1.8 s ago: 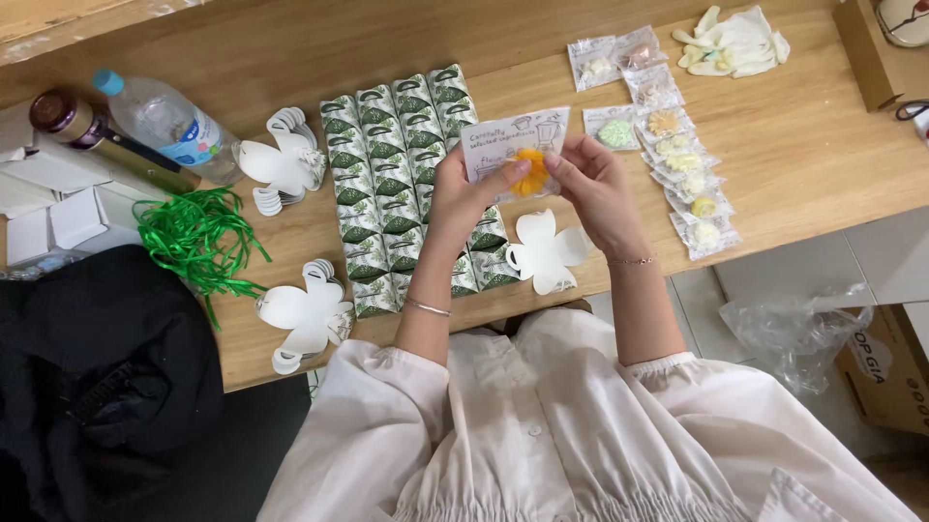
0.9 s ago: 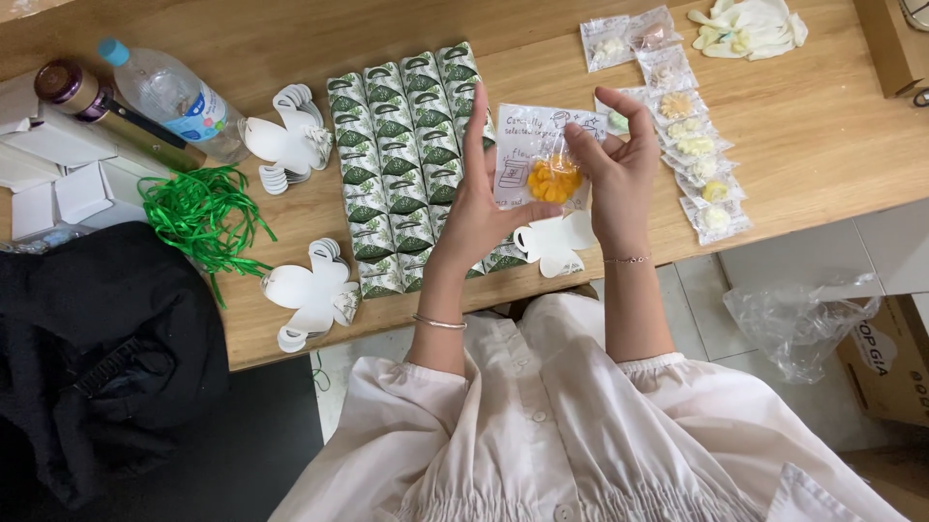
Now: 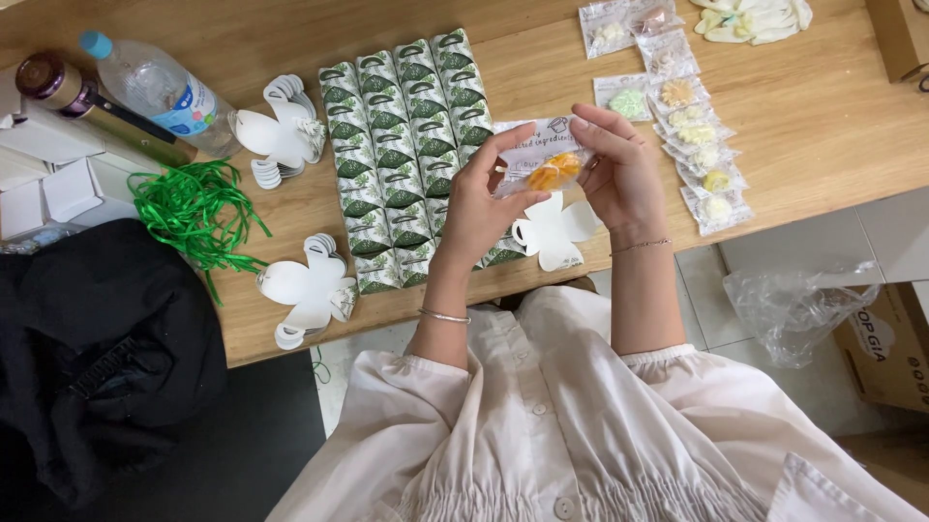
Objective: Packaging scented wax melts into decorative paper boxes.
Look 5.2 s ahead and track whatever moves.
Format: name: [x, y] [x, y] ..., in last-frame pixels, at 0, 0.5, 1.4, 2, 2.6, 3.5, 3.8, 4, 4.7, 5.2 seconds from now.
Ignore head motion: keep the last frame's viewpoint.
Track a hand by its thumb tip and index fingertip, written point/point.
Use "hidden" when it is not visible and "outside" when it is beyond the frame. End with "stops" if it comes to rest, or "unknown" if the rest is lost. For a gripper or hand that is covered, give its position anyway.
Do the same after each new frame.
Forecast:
orange wax melt in printed sachet: [546, 160] [554, 151] [539, 155] [557, 148] [598, 189] [572, 159] [546, 162] [547, 161] [502, 137] [513, 143]
green and white folding paper box: [553, 232] [553, 232] [553, 232] [553, 232] [554, 226] [535, 173] [531, 169] [538, 162] [507, 140] [521, 143]
left hand: [552, 200]/[536, 128] [554, 188]/[516, 103] [514, 150]/[500, 129] [556, 161]/[537, 136] [542, 200]/[535, 161] [505, 150]/[507, 150] [470, 146]/[501, 141] [469, 154]/[516, 151] [504, 150]/[497, 140] [507, 155]/[501, 141]
right hand: [585, 125]/[583, 107] [587, 120]/[602, 89] [561, 163]/[567, 148] [584, 150]/[579, 125] [606, 192]/[607, 195] [575, 175]/[582, 153] [554, 174]/[568, 153] [555, 173]/[565, 149] [572, 201]/[531, 158] [529, 199]/[533, 180]

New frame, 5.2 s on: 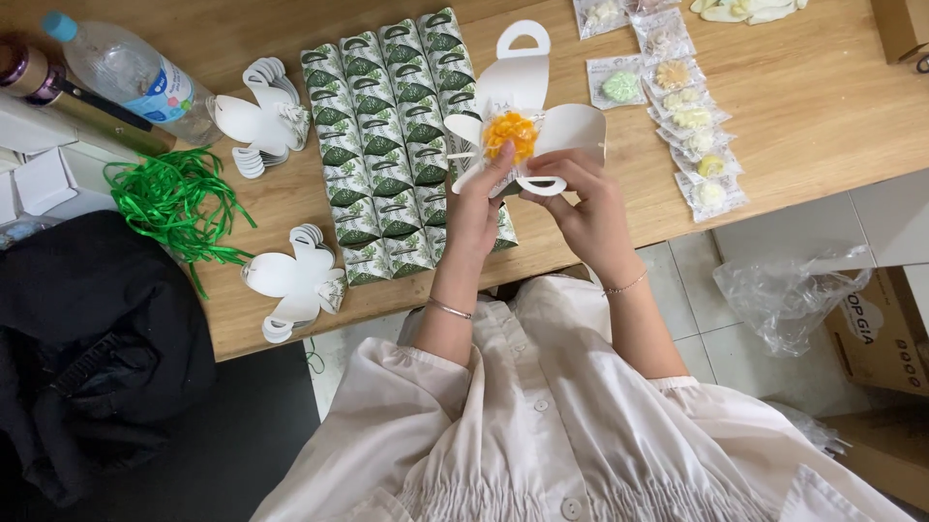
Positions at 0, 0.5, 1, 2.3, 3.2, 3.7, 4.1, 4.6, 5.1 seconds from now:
orange wax melt in printed sachet: [509, 136] [533, 142] [540, 150] hidden hidden hidden hidden hidden hidden
green and white folding paper box: [520, 138] [538, 153] [542, 170] [544, 185] [546, 204] [546, 197] [546, 184] [544, 174] [528, 159]
left hand: [504, 150]/[497, 134] [509, 173]/[511, 162] [522, 177]/[524, 166] [531, 175]/[521, 127] [530, 185]/[540, 178] [534, 177]/[528, 170] [528, 170]/[526, 162] [535, 168]/[530, 160] [532, 178]/[486, 119]
right hand: [527, 195]/[532, 177] [525, 197]/[541, 160] [549, 161]/[565, 143] [554, 159]/[566, 152] [549, 180]/[567, 155] [533, 196]/[548, 169] [546, 184]/[555, 163] [533, 196]/[548, 148] [606, 159]/[627, 138]

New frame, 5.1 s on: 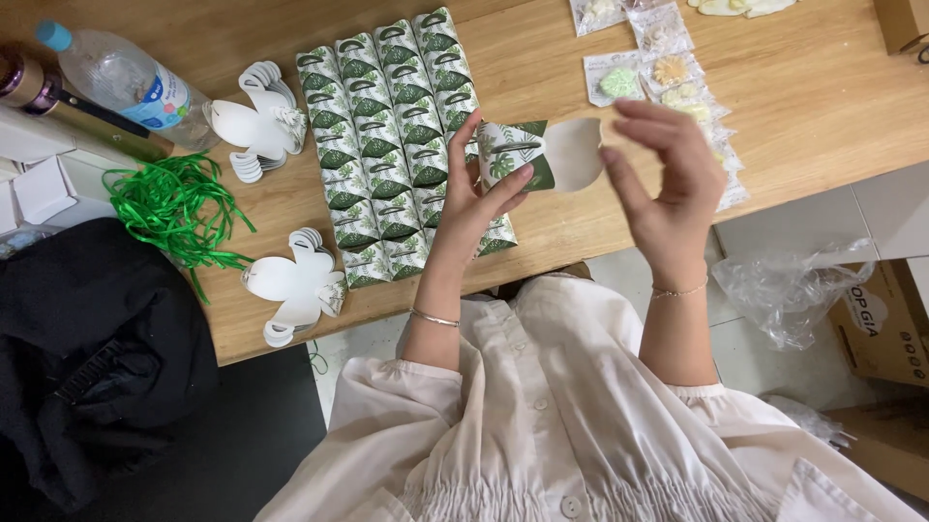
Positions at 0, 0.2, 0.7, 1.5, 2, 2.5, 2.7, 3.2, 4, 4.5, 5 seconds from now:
green and white folding paper box: [523, 155] [528, 159] [526, 160] [531, 162] [529, 160] [528, 162] [525, 160] [518, 170] [483, 47] [480, 63] [493, 30]
left hand: [527, 174]/[481, 116] [514, 164]/[483, 118] [530, 171]/[489, 109] [541, 177]/[510, 110] [535, 172]/[510, 110] [550, 181]/[513, 115] [530, 172]/[471, 117] [496, 168]/[464, 132] [459, 208]/[458, 197] [466, 216]/[465, 206] [339, 289]/[297, 262]
right hand: [599, 153]/[619, 132] [575, 186]/[603, 105] [543, 190]/[558, 123] [551, 172]/[543, 141] [551, 173]/[551, 146] [540, 177]/[543, 162] [530, 177]/[531, 160] [529, 164]/[530, 151] [495, 36]/[492, 25] [486, 34]/[490, 23] [538, 167]/[533, 160]

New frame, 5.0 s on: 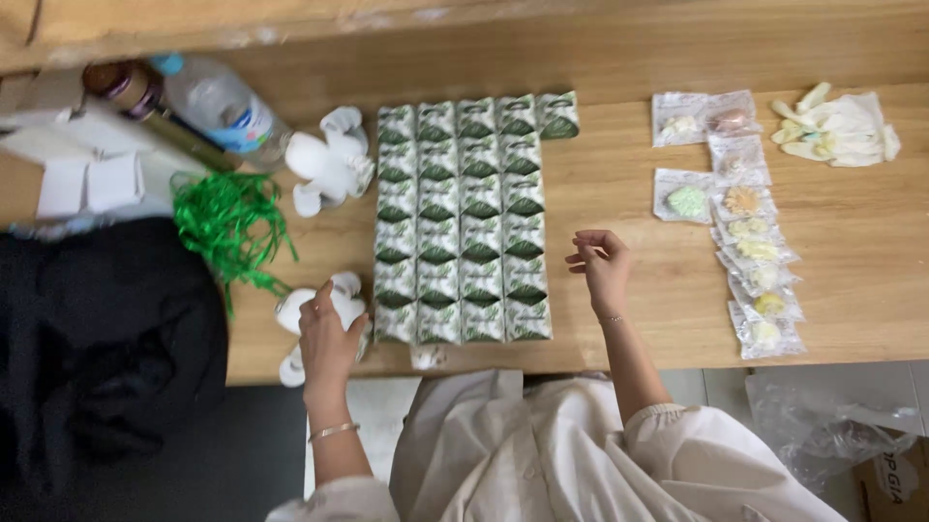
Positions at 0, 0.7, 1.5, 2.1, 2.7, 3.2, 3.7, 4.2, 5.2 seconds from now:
green and white folding paper box: [316, 322] [318, 302] [549, 262] [614, 289] [614, 280] stops
green wax melt in printed sachet: [684, 197] [684, 197] [684, 197] [684, 197] [713, 187] [711, 200] [719, 186] [633, 228] [618, 254]
left hand: [366, 318]/[333, 283] [347, 305]/[351, 309] [553, 322]/[556, 315] [611, 381]/[611, 363] [591, 352]/[588, 338] [592, 343]/[589, 330] [591, 241]/[591, 222] [594, 204]/[599, 181] [606, 253]/[527, 151]
right hand: [582, 242]/[578, 235] [507, 281]/[498, 278] [581, 268]/[567, 258] [634, 294]/[639, 294] [710, 192]/[739, 194] [689, 209]/[717, 213] [698, 203]/[713, 179] [646, 225]/[653, 197] [642, 223]/[645, 223]

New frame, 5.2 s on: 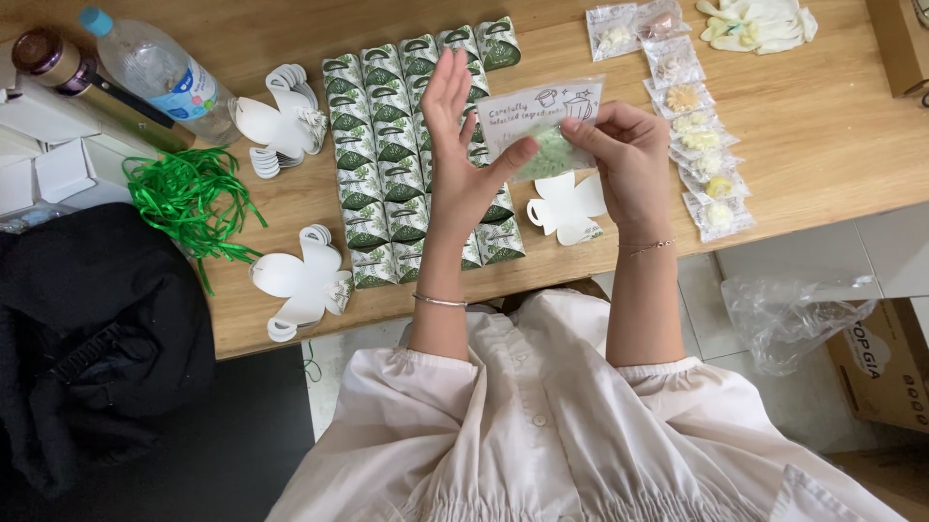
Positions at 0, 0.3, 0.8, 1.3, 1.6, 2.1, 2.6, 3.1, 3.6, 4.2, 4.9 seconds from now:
green and white folding paper box: [568, 209] [568, 209] [568, 209] [568, 209] [568, 209] [568, 209] [568, 209] [568, 209] [577, 219] [560, 141] [557, 141]
green wax melt in printed sachet: [540, 135] [533, 138] [551, 145] [563, 146] [565, 144] [569, 153] [536, 121] [623, 105] [700, 134] [618, 136] [567, 141]
left hand: [536, 146]/[445, 56] [512, 122]/[502, 103] [567, 180]/[490, 76] [560, 189]/[555, 97] [560, 176]/[544, 124] [570, 176]/[548, 133] [538, 140]/[507, 114] [582, 131]/[573, 132] [567, 214]/[561, 199] [545, 146]/[513, 120] [520, 153]/[535, 142]
right hand: [573, 122]/[576, 121] [565, 126]/[570, 116] [580, 106]/[575, 119] [598, 108]/[595, 96] [598, 111]/[602, 91] [608, 128]/[595, 118] [562, 137]/[569, 102] [647, 110]/[646, 99] [722, 137]/[716, 126] [632, 128]/[648, 113] [574, 130]/[591, 116]

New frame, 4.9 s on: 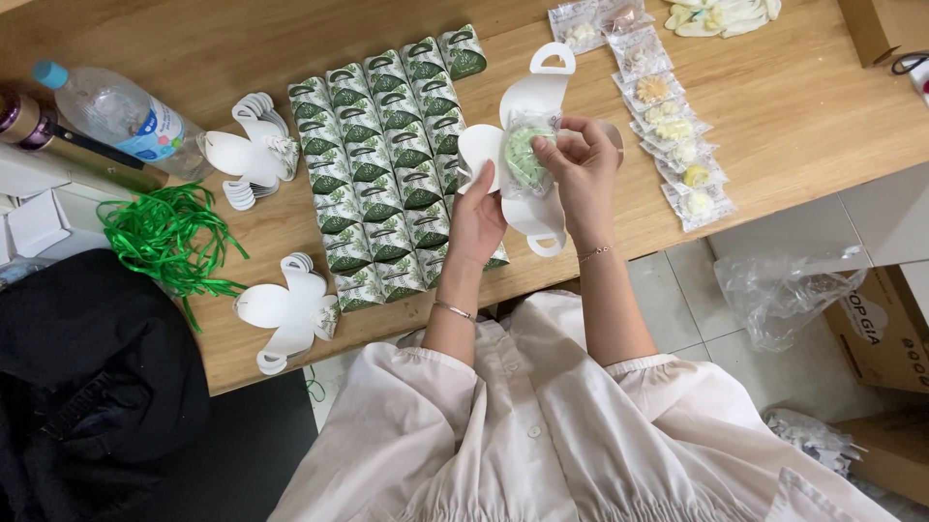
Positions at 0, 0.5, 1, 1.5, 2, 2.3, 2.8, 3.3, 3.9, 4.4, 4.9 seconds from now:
green and white folding paper box: [523, 151] [524, 149] [487, 134] [486, 129] [521, 165] [518, 170] [530, 172] [533, 176] [528, 179] [533, 178] [526, 185]
green wax melt in printed sachet: [528, 154] [523, 150] [492, 132] [488, 129] [523, 153] [526, 152] hidden hidden hidden hidden hidden
left hand: [487, 166]/[502, 153] [521, 173]/[498, 142] [489, 153]/[474, 134] [485, 152]/[465, 132] [507, 178]/[491, 142] [499, 177]/[490, 147] [508, 160]/[505, 144] [512, 165]/[499, 115] [534, 186]/[504, 132] [540, 191]/[525, 144] [512, 160]/[503, 159]
right hand: [537, 140]/[552, 124] [528, 145]/[546, 131] [524, 147]/[533, 114] [512, 175]/[513, 161] [530, 196]/[539, 173] [527, 185]/[538, 163] [547, 148]/[560, 123] [549, 151]/[558, 141] [536, 155]/[545, 144] [544, 156]/[553, 145] [529, 174]/[532, 147]

